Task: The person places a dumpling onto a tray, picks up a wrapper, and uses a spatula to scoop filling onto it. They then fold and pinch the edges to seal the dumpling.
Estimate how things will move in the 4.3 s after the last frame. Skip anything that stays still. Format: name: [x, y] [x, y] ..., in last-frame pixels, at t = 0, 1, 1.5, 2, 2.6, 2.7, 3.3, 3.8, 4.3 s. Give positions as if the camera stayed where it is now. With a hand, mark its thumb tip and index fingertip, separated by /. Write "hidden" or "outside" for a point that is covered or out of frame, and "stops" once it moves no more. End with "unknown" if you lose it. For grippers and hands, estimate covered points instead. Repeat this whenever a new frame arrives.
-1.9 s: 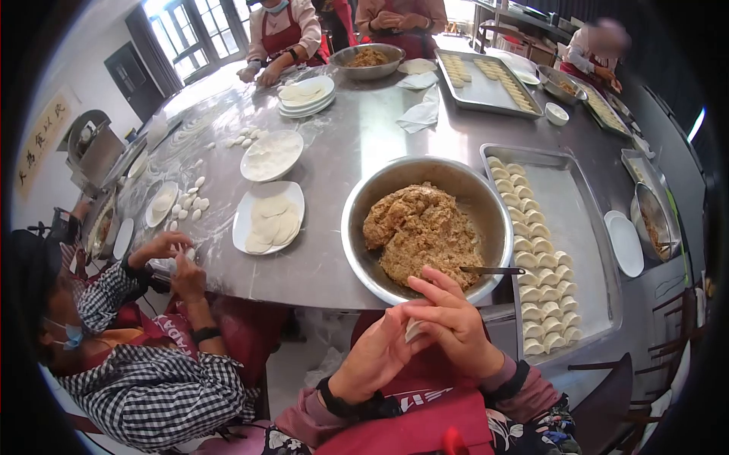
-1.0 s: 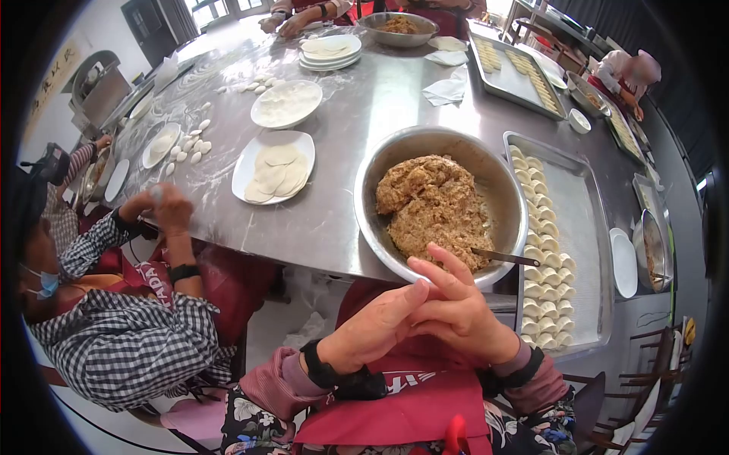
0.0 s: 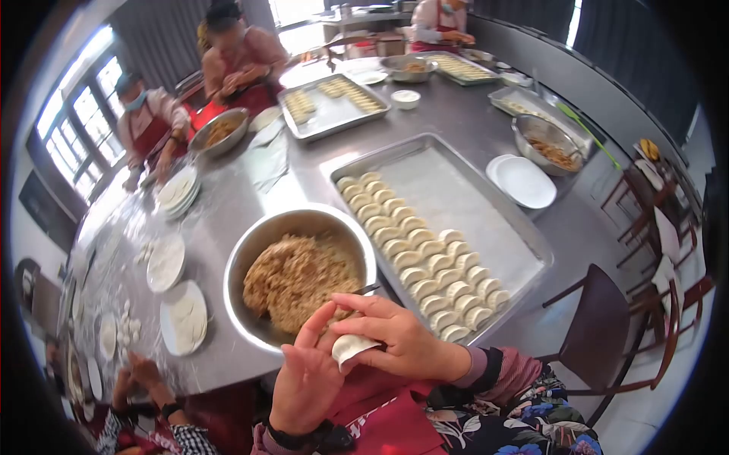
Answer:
crescent dumpling: [353, 347] [441, 222] stops
dumpling wrapper: hidden hidden hidden hidden hidden hidden [187, 305] [180, 332] [139, 325]
left hand: [280, 343]/[335, 306] [233, 321]/[254, 304] [209, 331]/[224, 315] [164, 323]/[167, 320] [183, 308]/[169, 309] [188, 308]/[174, 309] [188, 306]/[183, 305] [168, 340]/[173, 326] [131, 352]/[144, 323]
right hand: [353, 358]/[337, 328] [444, 222]/[441, 214] [444, 219]/[439, 216] [445, 221]/[441, 219] [452, 249]/[445, 240] [430, 276]/[420, 265] [395, 312]/[383, 302] [374, 323]/[363, 316] [365, 335]/[355, 328]

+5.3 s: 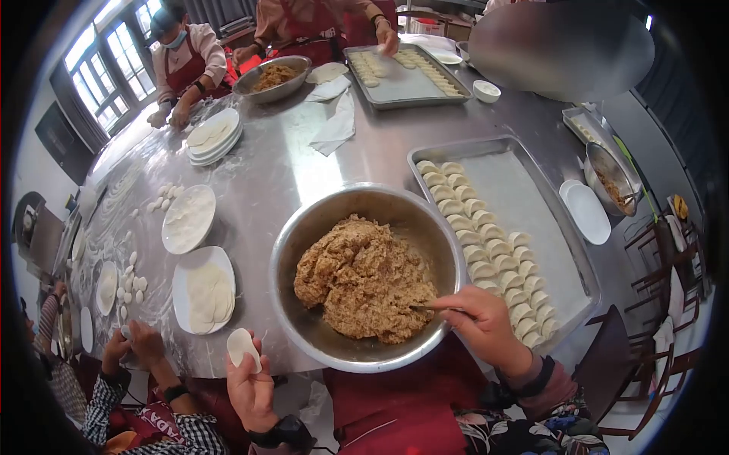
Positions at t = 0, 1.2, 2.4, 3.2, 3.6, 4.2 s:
dumpling wrapper: [243, 349] [263, 360] [343, 325] [331, 338] [308, 336] [279, 345]
flat metal spatula: [433, 307] [436, 290] [385, 348] [394, 317] [415, 308] [415, 291]
left hand: [242, 352]/[234, 336] [245, 368]/[256, 348] [289, 332]/[342, 300] [276, 344]/[328, 314] [256, 350]/[298, 320] [234, 359]/[268, 332]
right hand: [444, 316]/[440, 301] [454, 272]/[449, 270] [423, 387]/[399, 381] [446, 310]/[429, 306] [465, 308]/[448, 304] [442, 282]/[432, 279]

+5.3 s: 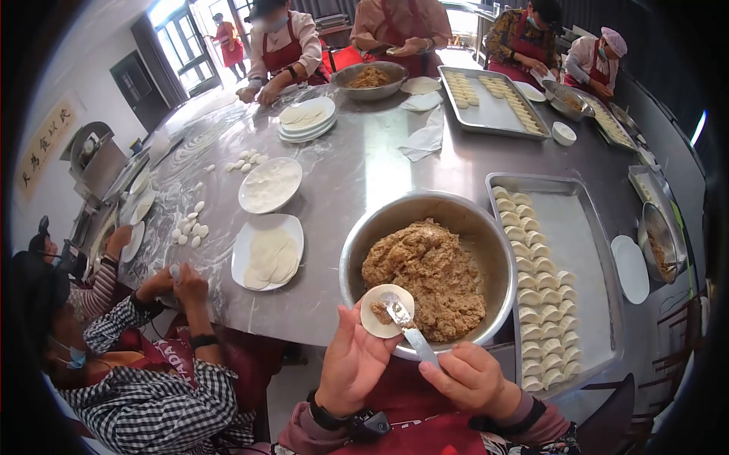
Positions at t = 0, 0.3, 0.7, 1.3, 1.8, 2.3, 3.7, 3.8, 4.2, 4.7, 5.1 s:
dumpling wrapper: [386, 311] [379, 311] [376, 318] [411, 348] [442, 360] [432, 360] [412, 362] [411, 362] [411, 361] [415, 366] [412, 361]
flat metal spatula: [412, 333] [432, 322] [448, 310] [487, 319] hidden hidden [490, 319] stops
left hand: [338, 305]/[382, 288] [333, 306]/[377, 291] [333, 313]/[372, 298] [368, 331]/[408, 320] [418, 349]/[442, 334] [434, 373]/[436, 340] [418, 368]/[420, 344] [416, 367]/[417, 345] [413, 366]/[415, 339] [415, 372]/[420, 349] [411, 368]/[412, 339]
right hand: [440, 377]/[428, 365] [482, 350]/[472, 338] [502, 311]/[488, 305] [504, 326]/[502, 316] [457, 376]/[463, 372] [456, 349]/[464, 343] [435, 367]/[439, 358] [434, 367]/[437, 359] [433, 369]/[436, 359] [428, 366]/[435, 357] [425, 368]/[432, 362]

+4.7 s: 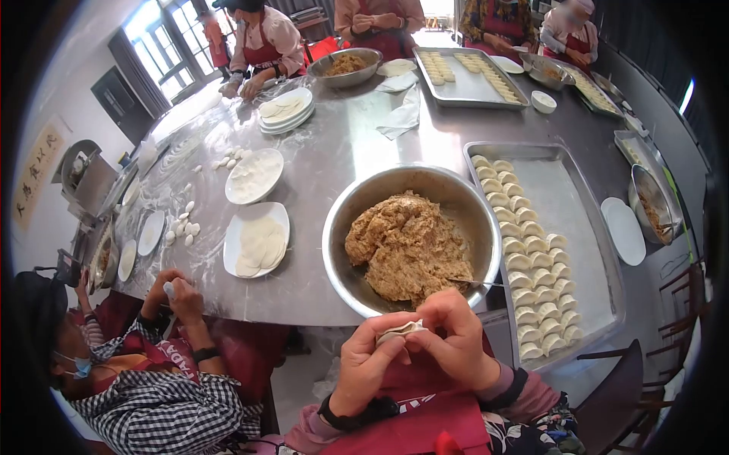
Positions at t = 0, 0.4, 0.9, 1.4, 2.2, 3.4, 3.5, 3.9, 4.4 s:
left hand: [400, 339]/[404, 315] [396, 335]/[395, 306] [398, 336]/[391, 301] [405, 341]/[403, 304] [395, 335]/[397, 308] [393, 332]/[392, 306] [391, 331]/[386, 302] [398, 336]/[399, 310] [400, 340]/[392, 304]
right hand: [412, 331]/[417, 321] [410, 334]/[416, 326] [412, 329]/[416, 322] [412, 330]/[415, 321] [404, 332]/[409, 323] stops

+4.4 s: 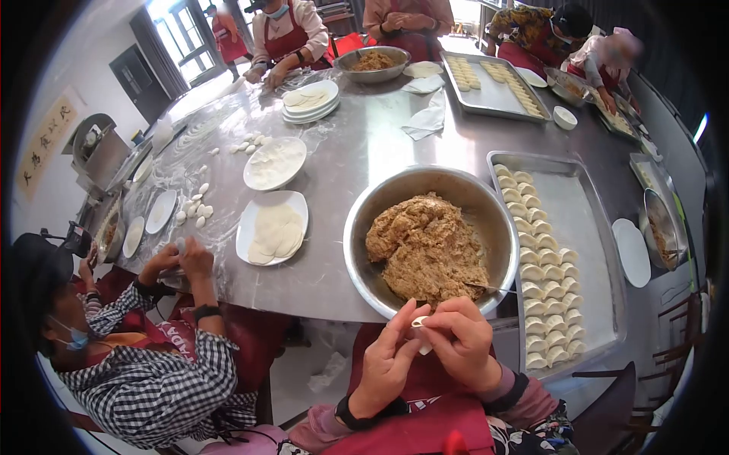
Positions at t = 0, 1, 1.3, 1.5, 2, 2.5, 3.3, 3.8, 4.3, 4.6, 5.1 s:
dumpling wrapper: [421, 329] [432, 359] [436, 350] [436, 346] [437, 336] [427, 334] [432, 336] [431, 334] [425, 337] [422, 347] [425, 338]
left hand: [418, 339]/[413, 303] [426, 349]/[423, 313] [430, 350]/[434, 327] [432, 349]/[433, 326] [435, 354]/[426, 323] [409, 343]/[425, 309] [393, 325]/[435, 307] [382, 320]/[430, 310] [400, 317]/[442, 311] [403, 319]/[446, 317] [404, 317]/[442, 320]
right hand: [424, 328]/[426, 320] [425, 353]/[416, 346] [428, 356]/[422, 342] [428, 353]/[421, 342] [435, 338]/[430, 321] [429, 339]/[423, 318] [439, 334]/[437, 315] [436, 336]/[435, 322] [430, 343]/[423, 334] [424, 352]/[417, 341] [419, 357]/[416, 350]

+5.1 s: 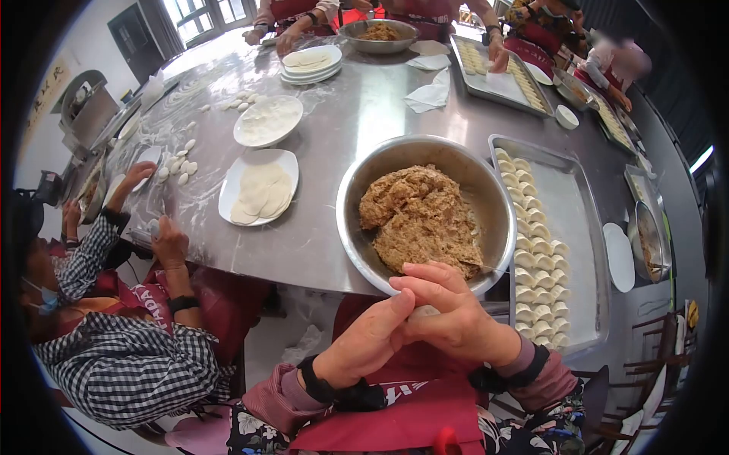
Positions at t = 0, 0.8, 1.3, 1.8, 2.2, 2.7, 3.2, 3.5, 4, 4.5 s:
dumpling wrapper: [423, 313] [424, 315] [422, 317] [430, 314] [421, 320] [428, 327] [433, 328] [429, 329] [419, 326] [431, 325]
left hand: [403, 289]/[440, 295] [403, 290]/[445, 295] [388, 286]/[440, 284] [375, 285]/[435, 279] [371, 286]/[427, 282] [392, 291]/[436, 286] [402, 291]/[438, 282] [400, 292]/[442, 288] [399, 288]/[447, 290] [404, 293]/[450, 296]
right hand: [415, 334]/[412, 326] [425, 327]/[420, 318] [429, 315]/[422, 296] [434, 319]/[434, 290] [419, 324]/[423, 299] [421, 335]/[418, 309] [424, 335]/[426, 310] [427, 341]/[425, 310] [422, 329]/[414, 307] [427, 338]/[425, 326]

